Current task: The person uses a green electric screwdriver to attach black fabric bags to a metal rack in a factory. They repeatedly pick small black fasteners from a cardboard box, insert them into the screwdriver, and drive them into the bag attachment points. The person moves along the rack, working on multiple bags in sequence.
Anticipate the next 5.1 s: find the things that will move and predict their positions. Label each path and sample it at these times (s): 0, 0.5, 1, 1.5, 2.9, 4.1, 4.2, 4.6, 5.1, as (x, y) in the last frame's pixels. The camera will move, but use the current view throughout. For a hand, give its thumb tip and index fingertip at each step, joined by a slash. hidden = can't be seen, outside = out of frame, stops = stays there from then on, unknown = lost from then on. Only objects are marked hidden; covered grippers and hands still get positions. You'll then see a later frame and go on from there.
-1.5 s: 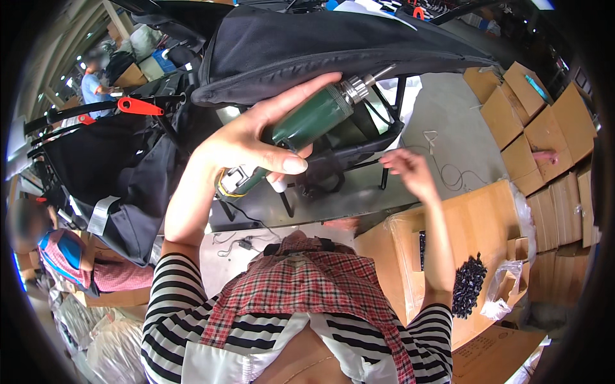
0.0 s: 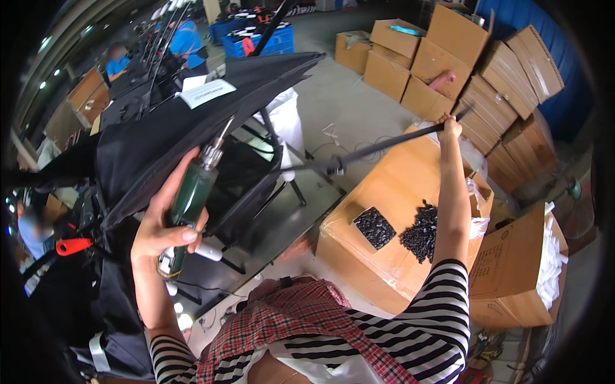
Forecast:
green electric screwdriver: (190, 200) (190, 196) (193, 191) (188, 186) (193, 302) (236, 343) (228, 338) (214, 342) (208, 294)
black fabric stroller with metal frame: (207, 144) (212, 129) (176, 145) (154, 141) (207, 178) (118, 281) (106, 297) (88, 312) (87, 297)
left hand: (197, 237)/(195, 154) (197, 237)/(192, 155) (202, 234)/(197, 152) (199, 225)/(194, 144) (231, 298)/(234, 258) (229, 320)/(223, 308) (225, 323)/(219, 312) (206, 325)/(205, 318) (207, 290)/(210, 286)
right hand: (453, 114)/(444, 112) (472, 107)/(463, 105) (253, 121)/(257, 121) (256, 106)/(266, 110) (342, 123)/(345, 123) (158, 201)/(159, 208) (139, 222)/(141, 226) (112, 253)/(114, 252) (190, 180)/(194, 187)

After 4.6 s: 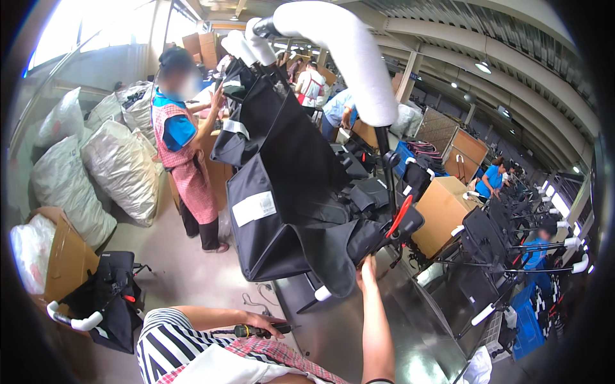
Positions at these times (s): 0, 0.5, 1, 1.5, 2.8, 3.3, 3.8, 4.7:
green electric screwdriver: (259, 330) (316, 348) (324, 365) (318, 360) (316, 348) (316, 348) (311, 349) hidden
black fabric stroller with metal frame: (312, 202) (331, 206) stops
left hand: (283, 338)/(286, 327) (324, 355)/(320, 347) (337, 373)/(319, 360) (335, 364)/(323, 356) (323, 355)/(324, 350) (326, 354)/(318, 345) (322, 355)/(316, 347) unknown
right hand: (369, 250)/(366, 247) (423, 330)/(415, 331) (478, 308)/(475, 307) (405, 295)/(404, 286) (406, 221)/(429, 186) (341, 206)/(377, 133) (327, 193)/(368, 124) (433, 294)/(444, 275)

